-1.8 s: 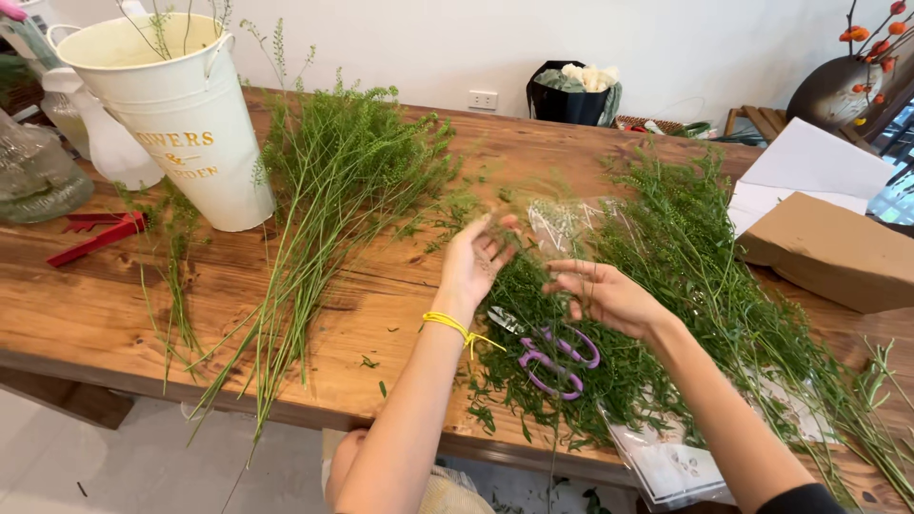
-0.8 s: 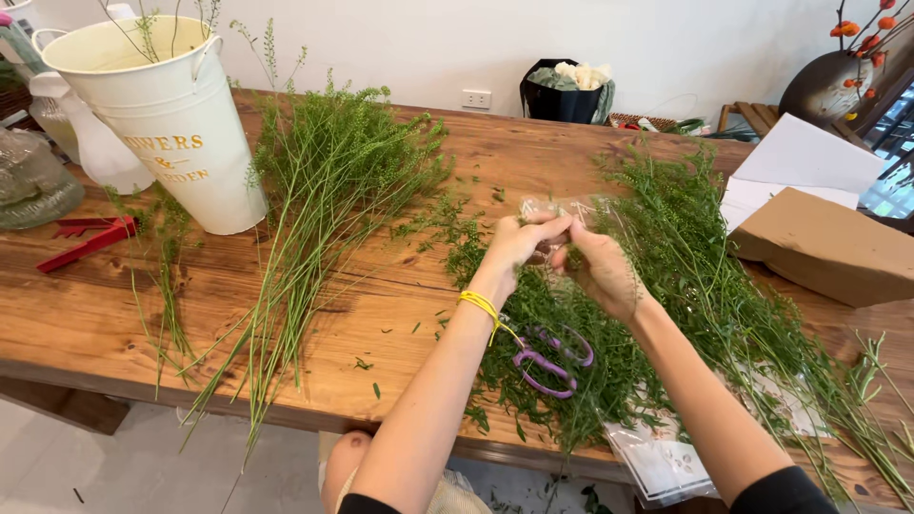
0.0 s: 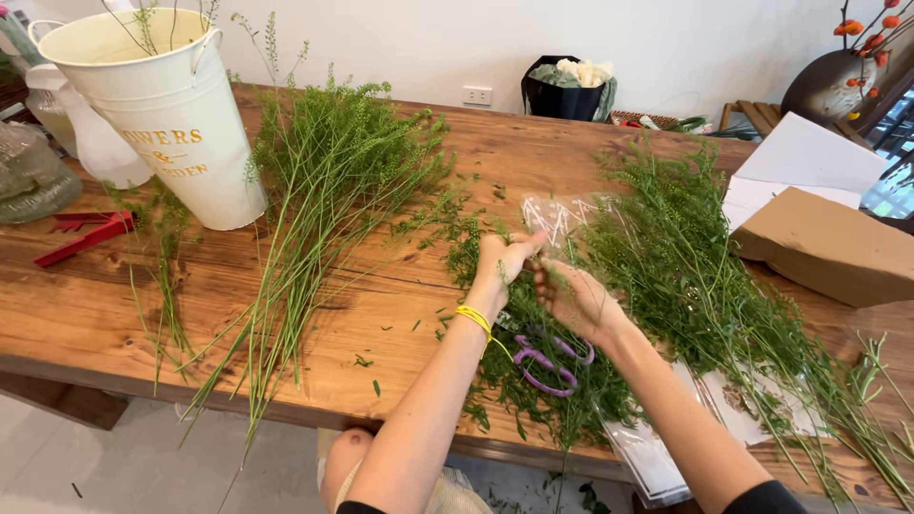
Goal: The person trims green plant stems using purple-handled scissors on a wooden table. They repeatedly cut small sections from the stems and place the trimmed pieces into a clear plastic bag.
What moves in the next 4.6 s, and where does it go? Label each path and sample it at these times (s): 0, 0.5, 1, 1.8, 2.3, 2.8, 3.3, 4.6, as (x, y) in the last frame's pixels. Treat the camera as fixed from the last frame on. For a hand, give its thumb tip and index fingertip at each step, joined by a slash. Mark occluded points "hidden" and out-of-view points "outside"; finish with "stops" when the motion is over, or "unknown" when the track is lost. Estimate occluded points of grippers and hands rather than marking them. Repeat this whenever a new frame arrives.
thin green plant stem: (548, 271) (562, 284) (560, 281) (576, 292) (545, 278) (540, 288) (540, 282) (530, 269)
left hand: (539, 236)/(535, 245) (516, 202)/(520, 224) (540, 234)/(541, 243) (492, 220)/(504, 230) (517, 252)/(516, 239) (503, 236)/(509, 246) (529, 255)/(524, 267) (537, 266)/(535, 272)
right hand: (548, 263)/(540, 269) (572, 279)/(556, 279) (558, 278)/(546, 279) (551, 280)/(527, 278) (542, 259)/(529, 268) (524, 272)/(519, 282) (526, 272)/(522, 285) (534, 251)/(540, 237)

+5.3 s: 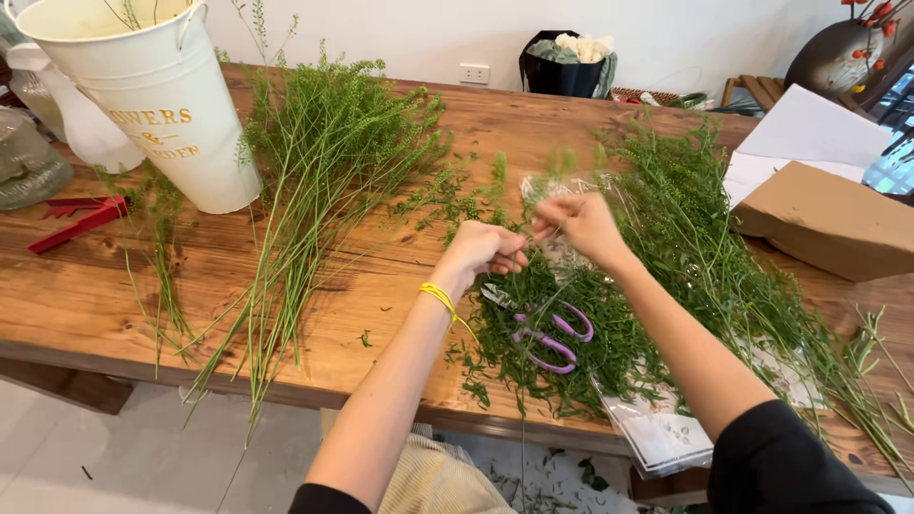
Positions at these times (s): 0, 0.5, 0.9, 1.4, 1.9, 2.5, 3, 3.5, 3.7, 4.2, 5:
thin green plant stem: (526, 254) (528, 253) (521, 256) (528, 253) (522, 254) (522, 254) (493, 231) (483, 197) (492, 197) (487, 205) (550, 249)
left hand: (527, 239)/(526, 244) (533, 247)/(532, 253) (522, 247)/(523, 254) (532, 249)/(532, 254) (523, 245)/(525, 251) (529, 248)/(527, 252) (488, 210)/(491, 212) (482, 171)/(485, 176) (496, 177)/(494, 180) (477, 188)/(483, 193) (540, 213)/(507, 211)
right hand: (538, 207)/(536, 216) (534, 221)/(521, 194) (591, 182)/(586, 174) (535, 206)/(532, 224) (536, 217)/(535, 197) (525, 226)/(519, 216) (594, 156)/(592, 166) (504, 228)/(534, 185) (508, 228)/(509, 177) (570, 182)/(566, 189) (554, 247)/(537, 260)

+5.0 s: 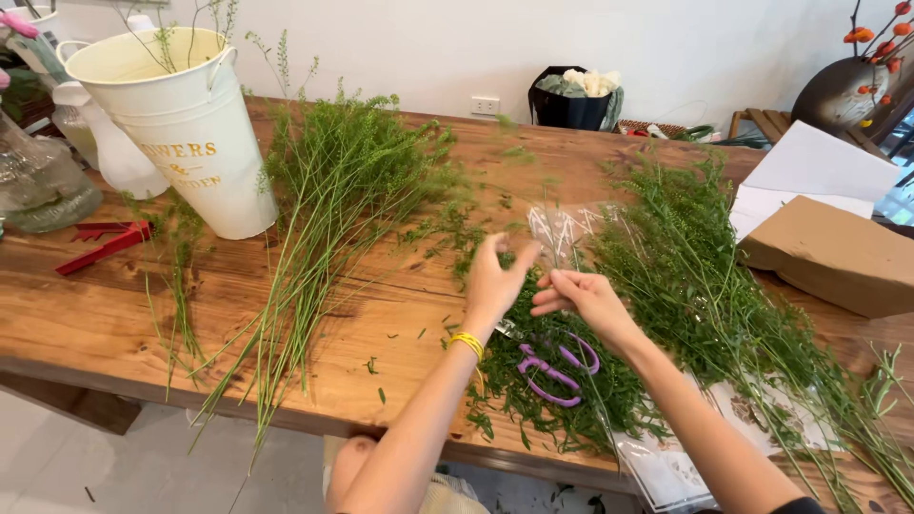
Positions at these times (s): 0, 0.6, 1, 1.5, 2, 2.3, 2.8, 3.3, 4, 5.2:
thin green plant stem: (554, 276) (593, 267) (625, 269) (626, 293) (580, 309) (588, 306) (583, 236) (379, 228) (273, 292) hidden
left hand: (544, 240)/(512, 238) (528, 244)/(528, 248) (628, 260)/(627, 255) (504, 259)/(500, 248) (471, 244)/(459, 240) (431, 230)/(426, 240) (550, 281)/(557, 286) (385, 239)/(401, 244) (272, 327)/(273, 324) (527, 348)/(496, 320)
right hand: (557, 273)/(541, 286) (601, 260)/(583, 270) (630, 267)/(616, 277) (635, 285)/(622, 296) (584, 310)/(580, 329) (592, 302)/(590, 322) (610, 203)/(590, 207) (486, 368)/(492, 301) (530, 438)/(527, 345) (523, 433)/(531, 338)

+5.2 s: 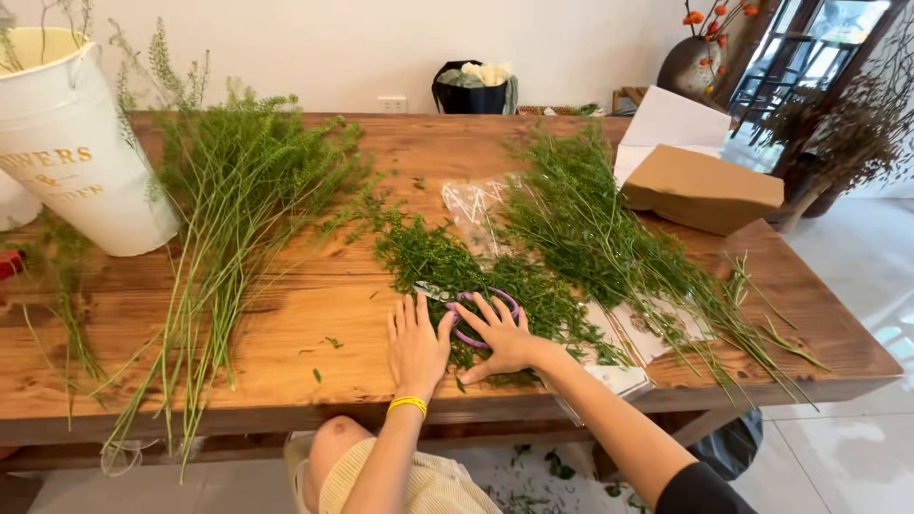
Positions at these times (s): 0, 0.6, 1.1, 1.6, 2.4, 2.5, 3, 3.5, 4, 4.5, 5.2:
thin green plant stem: hidden hidden (604, 265) (579, 248) (437, 314) (439, 320) (455, 319) (455, 324) (558, 267) (406, 273) (403, 304)
left hand: (453, 315)/(421, 296) (445, 316)/(421, 301) (444, 319)/(423, 304) (431, 312)/(427, 297) (429, 283)/(456, 288) (421, 285)/(449, 292) (431, 283)/(464, 295) (354, 283)/(401, 281) (363, 288)/(392, 278) (430, 306)/(451, 333) (335, 254)/(349, 265)
right hand: (458, 391)/(456, 306) (539, 303)/(532, 290) (622, 278)/(620, 287) (594, 252)/(573, 252) (441, 313)/(455, 342) (448, 324)/(460, 351) (475, 325)/(479, 344) (510, 344)/(513, 364) (577, 289)/(570, 276) (407, 261)/(395, 262) (434, 317)/(429, 324)

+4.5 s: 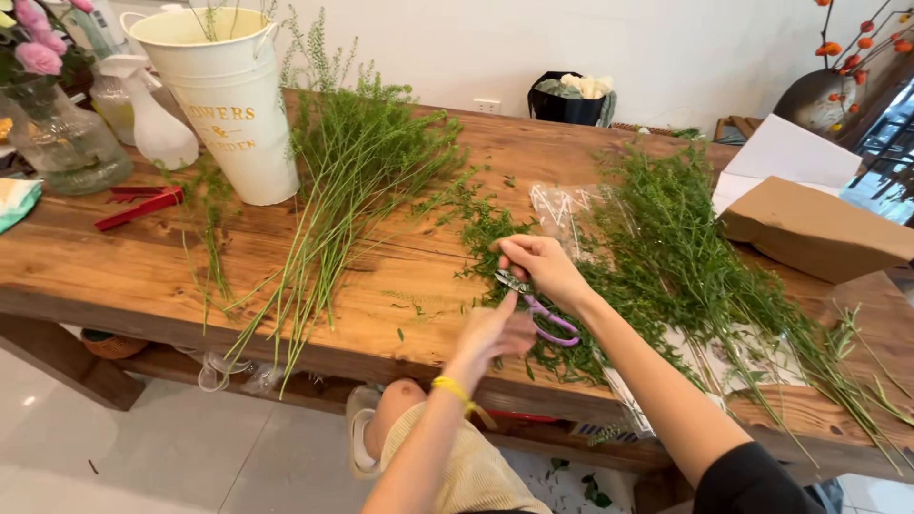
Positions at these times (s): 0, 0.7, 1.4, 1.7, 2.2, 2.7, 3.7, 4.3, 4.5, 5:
thin green plant stem: (503, 254) (493, 283) (509, 324) (498, 333) (505, 286) (505, 285) (566, 270) (535, 295) stops
left hand: (518, 289)/(531, 319) (442, 226)/(450, 239) (486, 251)/(479, 261) (492, 246)/(496, 252) (511, 259)/(515, 272) (510, 264)/(510, 272) (544, 288)/(541, 298) (448, 221)/(459, 240) (488, 250)/(486, 245) (523, 263)/(517, 278)
right hand: (507, 243)/(493, 242) (521, 299)/(513, 305) (523, 342)/(513, 348) (525, 333)/(513, 338) (507, 284)/(498, 289) (511, 286)/(497, 289) (575, 262)/(563, 266) (544, 293)/(534, 304) (541, 301)/(534, 314) (550, 293)/(538, 300)

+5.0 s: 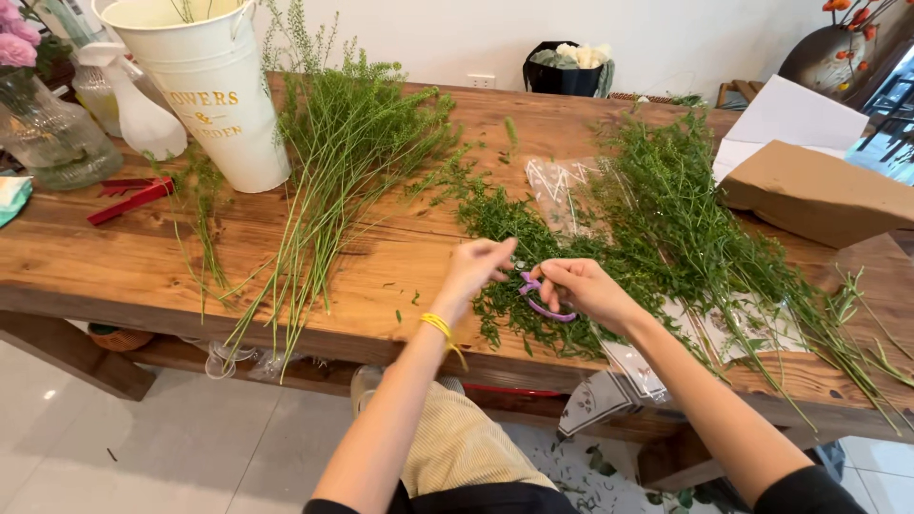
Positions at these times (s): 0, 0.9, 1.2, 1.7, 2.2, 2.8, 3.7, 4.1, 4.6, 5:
thin green plant stem: (536, 271) (531, 267) (520, 266) (507, 264) (525, 241) (423, 264) (408, 256) (421, 246) (236, 255) (144, 270)
left hand: (518, 240)/(513, 255) (457, 222)/(470, 239) (501, 223)/(520, 238) (523, 204)/(530, 223) (513, 244)/(515, 270) (416, 294)/(419, 309) (367, 295)/(362, 311) (362, 282)/(358, 300) (220, 266)/(231, 278) (156, 275)/(170, 279)
right hand: (546, 268)/(534, 276) (538, 266)/(520, 263) (530, 270)/(513, 280) (514, 270)/(502, 286) (530, 233)/(517, 250) (522, 189)/(483, 182) (500, 192)/(493, 217) (489, 205)/(479, 218) (502, 220)/(506, 208) (387, 272)/(389, 268)

